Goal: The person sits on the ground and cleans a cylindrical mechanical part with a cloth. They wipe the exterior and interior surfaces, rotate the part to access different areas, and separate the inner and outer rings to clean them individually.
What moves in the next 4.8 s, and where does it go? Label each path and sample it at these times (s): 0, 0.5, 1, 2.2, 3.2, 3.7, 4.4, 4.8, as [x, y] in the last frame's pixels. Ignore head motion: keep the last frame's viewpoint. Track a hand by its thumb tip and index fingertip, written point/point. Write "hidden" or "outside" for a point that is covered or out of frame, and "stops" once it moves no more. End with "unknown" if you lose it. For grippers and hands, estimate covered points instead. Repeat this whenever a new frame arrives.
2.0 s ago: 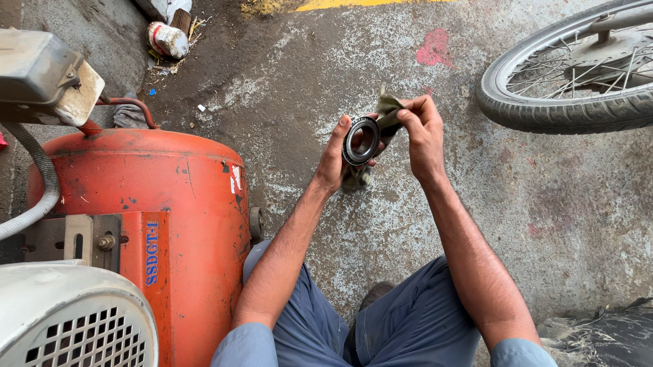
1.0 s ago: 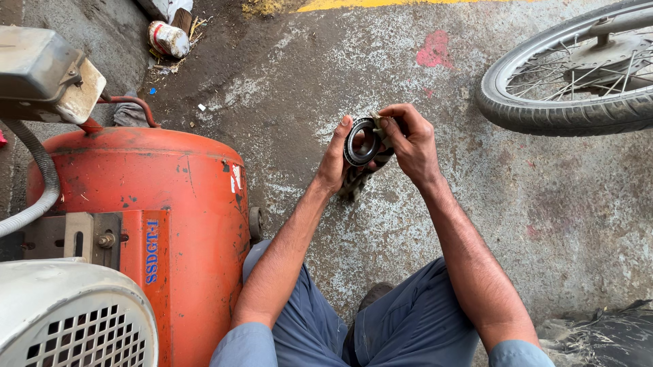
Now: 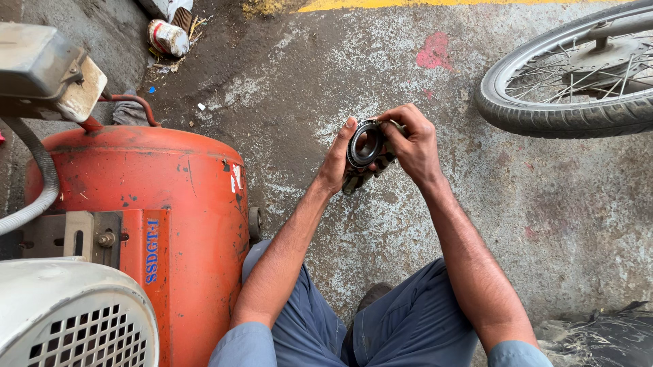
steel tapered roller bearing: [364, 144] [362, 142] [364, 145] [354, 146] [345, 137] [353, 147] stops
green and black striped cloth: [370, 166] [367, 166] [368, 167] [358, 167] [349, 171] [355, 166] stops
left hand: [349, 126]/[376, 145] [344, 123]/[369, 146] [353, 125]/[373, 135] [343, 122]/[363, 142] [324, 117]/[342, 145] [340, 122]/[359, 134] [352, 124]/[361, 137] [349, 123]/[360, 135]
right hand: [385, 123]/[382, 121] [377, 128]/[373, 123] [381, 126]/[378, 127] [360, 136]/[361, 134] [345, 153]/[347, 153] [359, 137]/[358, 135] [370, 128]/[370, 130] [365, 133]/[367, 135]

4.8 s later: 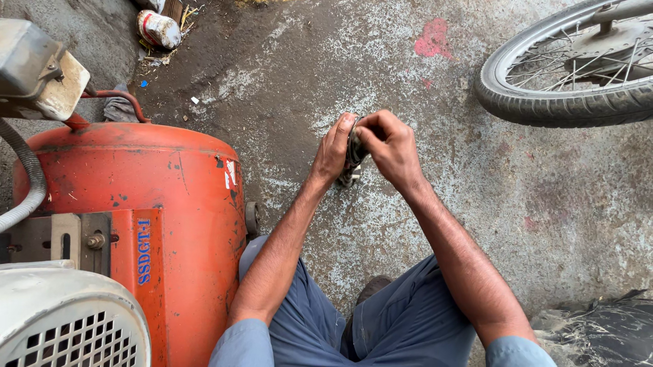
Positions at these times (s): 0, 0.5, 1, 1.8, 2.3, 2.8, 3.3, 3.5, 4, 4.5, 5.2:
steel tapered roller bearing: [353, 142] [350, 137] [339, 129] [344, 129] [366, 148] [363, 146] [367, 154] [350, 140] [323, 126] [315, 121] [315, 120]
green and black striped cloth: [354, 160] [351, 166] [345, 168] [349, 168] [358, 168] [392, 116] [391, 153] [373, 167] [364, 137] [369, 163] [380, 140]
left hand: [346, 118]/[358, 129] [333, 115]/[351, 131] [318, 107]/[344, 121] [320, 109]/[344, 120] [349, 122]/[370, 136] [347, 119]/[372, 120] [358, 123]/[372, 138] [335, 113]/[365, 123] [301, 102]/[340, 113] [291, 102]/[332, 104] [291, 102]/[328, 102]
right hand: [363, 128]/[364, 130] [352, 139]/[352, 142] [352, 153]/[348, 152] [372, 133]/[373, 134] [381, 114]/[387, 113] [420, 96]/[424, 86] [415, 98]/[414, 86] [397, 109]/[376, 120] [387, 130]/[382, 135] [386, 155]/[370, 142] [419, 124]/[391, 113]

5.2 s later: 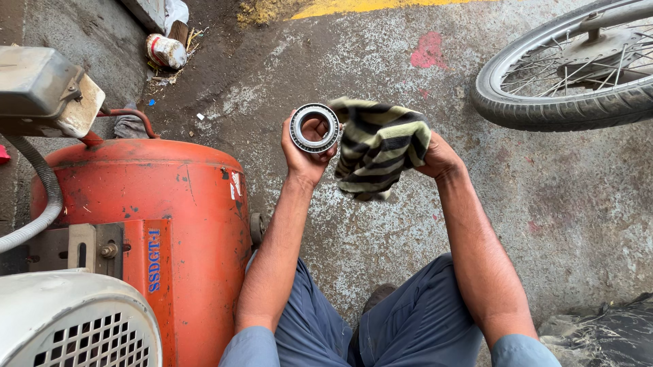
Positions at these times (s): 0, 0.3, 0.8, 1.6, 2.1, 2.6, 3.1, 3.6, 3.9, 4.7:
steel tapered roller bearing: [314, 128] [320, 131] [342, 141] [367, 133] [378, 143] [363, 159] [358, 155] [362, 137] [370, 136] [349, 133]
green and black striped cloth: [377, 146] [388, 138] [359, 139] [376, 152] [384, 156] [368, 171] [374, 146] [367, 163] [364, 159] [354, 181]
left hand: [290, 113]/[326, 111] [296, 113]/[329, 114] [328, 119]/[341, 132] [350, 126]/[359, 121] [362, 135]/[368, 123] [340, 126]/[362, 119] [334, 128]/[351, 119] [353, 137]/[355, 114] [365, 141]/[366, 134] [343, 130]/[352, 123]
right hand: [414, 129]/[388, 119] [423, 106]/[398, 108] [351, 152]/[354, 150] [394, 113]/[378, 106] [396, 108]/[382, 116] [374, 120]/[363, 126] [380, 117]/[372, 121] [370, 139]/[363, 122] [370, 142]/[366, 120] [375, 152]/[375, 139]

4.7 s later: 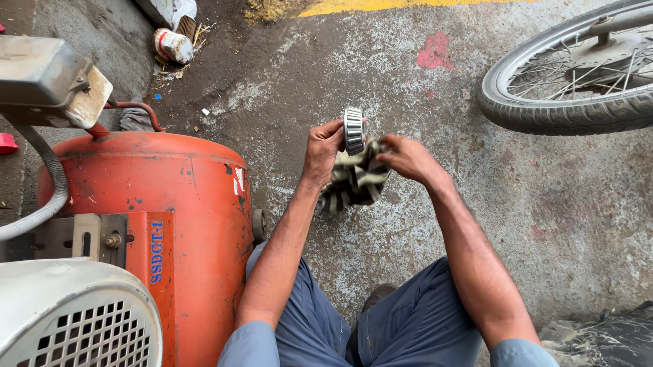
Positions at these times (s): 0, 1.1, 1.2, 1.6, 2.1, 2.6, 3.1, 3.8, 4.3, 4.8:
steel tapered roller bearing: [354, 131] [371, 143] [372, 143] [371, 141] [361, 139] [365, 144] [369, 145] [366, 144] [355, 141] [361, 139]
left hand: [348, 127]/[357, 120] [366, 142]/[373, 137] [366, 141]/[374, 135] [366, 136]/[372, 134] [359, 130]/[370, 130] [363, 134]/[374, 136] [368, 137]/[378, 139] [366, 136]/[377, 136] [356, 129]/[367, 131] [360, 131]/[370, 133]
right hand: [379, 150]/[379, 137] [385, 133]/[368, 142] [386, 131]/[368, 139] [372, 140]/[369, 122] [359, 165]/[362, 113] [358, 166]/[362, 116] [373, 136]/[367, 122] [376, 126]/[369, 119] [352, 166]/[353, 114] [356, 155]/[361, 114]

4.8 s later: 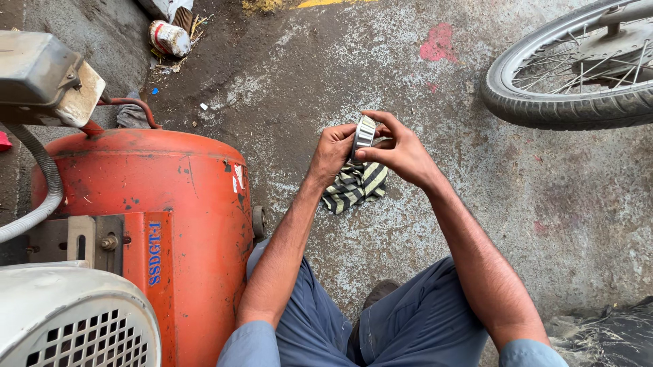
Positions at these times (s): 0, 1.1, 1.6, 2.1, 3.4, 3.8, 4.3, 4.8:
right hand: [358, 155]/[364, 113] [361, 159]/[364, 113] [378, 124]/[367, 123] [367, 157]/[362, 114] [368, 148]/[367, 117] [382, 122]/[367, 129] [374, 140]/[369, 122] [364, 154]/[364, 116]

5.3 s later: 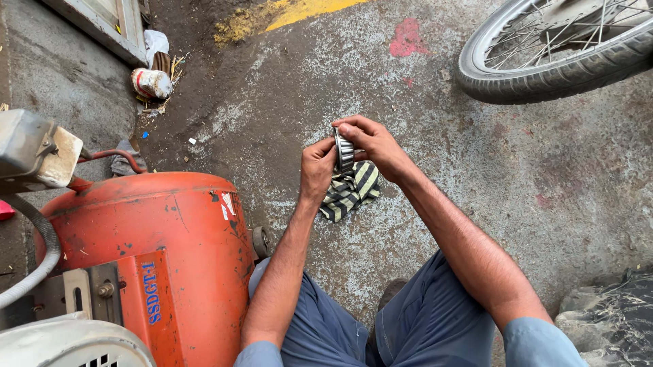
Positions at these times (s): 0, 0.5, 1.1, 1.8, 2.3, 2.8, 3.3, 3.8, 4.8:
steel tapered roller bearing: [344, 150] [323, 144] [325, 146] [337, 145] [344, 141] [342, 140] stops
left hand: [338, 142]/[349, 145] [318, 136]/[328, 130] [321, 135]/[332, 133] [330, 140]/[341, 141] [333, 141]/[347, 140] [327, 138]/[344, 136] [325, 136]/[342, 140] [331, 142]/[343, 136] [329, 140]/[342, 134]
right hand: [345, 127]/[335, 126] [330, 159]/[318, 128] [330, 164]/[320, 129] [344, 131]/[336, 144] [355, 121]/[344, 142] [348, 133]/[342, 126] [343, 150]/[338, 117] [345, 162]/[335, 118] [340, 142]/[342, 120]

